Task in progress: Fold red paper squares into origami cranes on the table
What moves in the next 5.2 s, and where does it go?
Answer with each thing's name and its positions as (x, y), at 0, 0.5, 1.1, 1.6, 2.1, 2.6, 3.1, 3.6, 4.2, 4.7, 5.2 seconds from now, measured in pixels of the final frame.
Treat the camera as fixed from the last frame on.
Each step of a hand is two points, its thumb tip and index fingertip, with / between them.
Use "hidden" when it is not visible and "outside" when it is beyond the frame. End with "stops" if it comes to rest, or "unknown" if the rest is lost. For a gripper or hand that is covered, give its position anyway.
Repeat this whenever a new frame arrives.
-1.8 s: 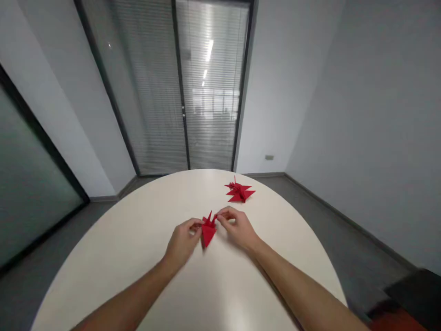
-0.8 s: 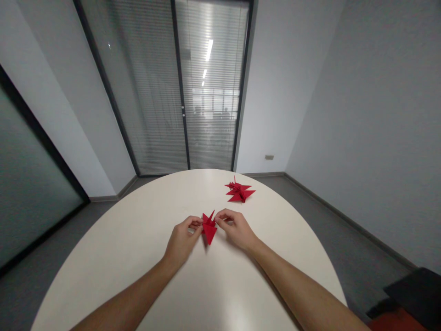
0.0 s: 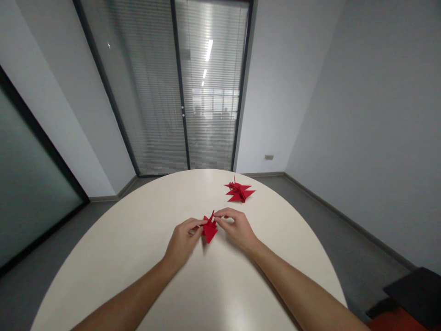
red origami paper crane: (209, 230) (210, 231) (210, 232) (211, 233) (213, 236) (214, 236) (210, 228) (206, 223) (238, 196) (250, 205) (247, 205)
left hand: (203, 228)/(209, 224) (204, 228)/(211, 225) (203, 229)/(211, 226) (205, 228)/(206, 223) (207, 230)/(208, 225) (208, 231)/(209, 225) (205, 227)/(202, 218) (201, 225)/(196, 216) (203, 224)/(198, 216) stops
right hand: (216, 218)/(213, 219) (216, 221)/(212, 220) (214, 223)/(211, 221) (214, 220)/(214, 218) (210, 224)/(209, 218) (208, 224)/(207, 216) (215, 218)/(214, 214) (216, 232)/(213, 212) (241, 203)/(246, 194) (253, 210)/(257, 206) (251, 208)/(254, 207)

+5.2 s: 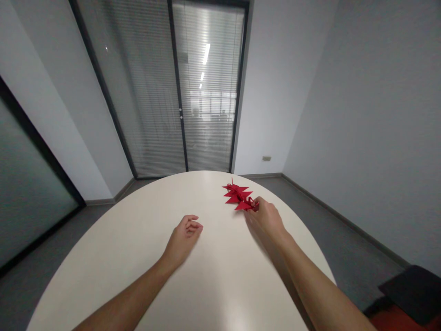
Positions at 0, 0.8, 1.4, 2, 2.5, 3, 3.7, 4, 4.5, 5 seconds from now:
red origami paper crane: (246, 206) (241, 207) (240, 206) (242, 205) (242, 205) (242, 205) (241, 206) (243, 208) (213, 224) (208, 227)
left hand: (203, 227)/(198, 220) (203, 229)/(200, 222) (202, 229)/(200, 222) (201, 231)/(203, 217) (203, 237)/(202, 221) (203, 237)/(203, 221) (203, 237)/(203, 222) (202, 237)/(202, 222) (206, 231)/(207, 218) (204, 227)/(202, 225)
right hand: (250, 209)/(253, 208) (246, 211)/(251, 208) (244, 210)/(251, 206) (218, 223)/(218, 208) (206, 245)/(208, 220) (207, 245)/(209, 220) (247, 202)/(250, 197) (249, 200)/(248, 202) (220, 212)/(220, 215) (212, 226)/(218, 207)

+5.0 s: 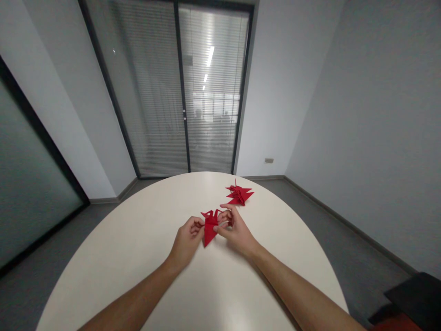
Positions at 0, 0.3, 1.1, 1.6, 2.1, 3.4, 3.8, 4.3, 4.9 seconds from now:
left hand: (207, 228)/(204, 226) (204, 225)/(201, 224) (215, 235)/(213, 226) (215, 234)/(212, 233) (217, 241)/(213, 242) (208, 225)/(207, 224) (208, 227)/(209, 229) (206, 225)/(208, 225) (207, 231)/(208, 233)
right hand: (215, 228)/(220, 209) (215, 235)/(218, 207) (218, 221)/(222, 216) (215, 227)/(216, 213) (219, 221)/(219, 209) (213, 233)/(214, 225) (213, 236)/(212, 212) (219, 228)/(219, 218) (218, 222)/(221, 227)

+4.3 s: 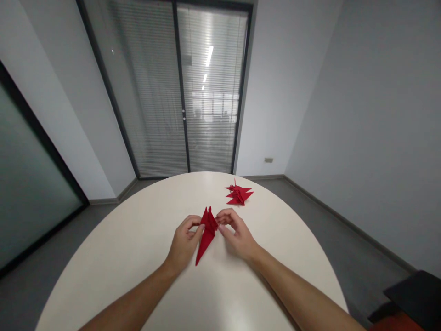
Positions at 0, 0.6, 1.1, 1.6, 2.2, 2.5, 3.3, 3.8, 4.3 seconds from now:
red origami paper crane: (207, 232) (211, 235) (211, 243) (212, 234) (214, 236) (215, 231) (210, 228) (215, 229) (210, 227)
left hand: (204, 224)/(207, 224) (206, 230)/(206, 233) (205, 234)/(209, 238) (206, 227)/(206, 226) (209, 225)/(207, 225) (213, 234)/(214, 226) (206, 222)/(205, 225) (205, 222)/(207, 225) (202, 223)/(202, 222)
right hand: (218, 227)/(217, 217) (216, 221)/(220, 226) (213, 222)/(218, 221) (210, 231)/(210, 228) (215, 226)/(212, 226) (207, 228)/(213, 224) (214, 221)/(216, 220) (223, 214)/(221, 214) (226, 211)/(225, 213)

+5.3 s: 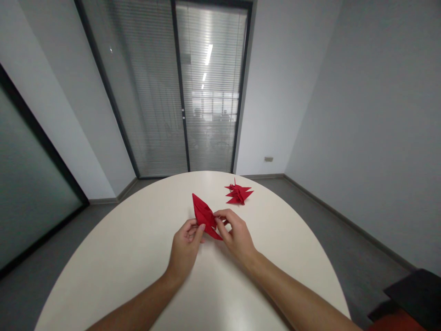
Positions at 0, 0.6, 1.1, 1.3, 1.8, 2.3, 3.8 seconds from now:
red origami paper crane: (206, 218) (205, 218) (207, 218) (208, 221) (221, 227) (211, 227) (217, 221)
left hand: (206, 224)/(205, 224) (208, 228)/(211, 227) (206, 229)/(207, 227) (204, 227)/(205, 227) (210, 226)/(206, 217) (199, 219)/(196, 207) (188, 212)/(191, 210)
right hand: (218, 220)/(212, 217) (210, 227)/(209, 218) (220, 221)/(214, 222) (223, 222)/(216, 220) (236, 206)/(232, 207) (227, 214)/(222, 213) (238, 201)/(241, 199)

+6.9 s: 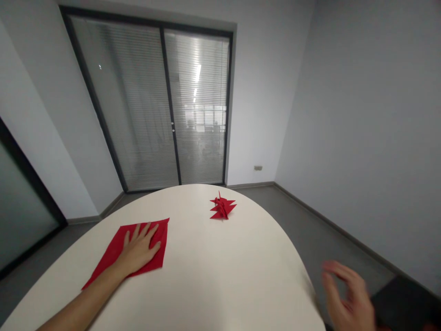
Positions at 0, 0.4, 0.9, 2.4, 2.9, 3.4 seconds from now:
red origami paper crane: (223, 212) (221, 213) (188, 229) (182, 236) (182, 237) (188, 245)
left hand: (162, 240)/(158, 225) (177, 250)/(175, 236) (188, 250)/(186, 231) (179, 245)/(177, 234) (168, 243)/(173, 234) (174, 250)/(174, 247)

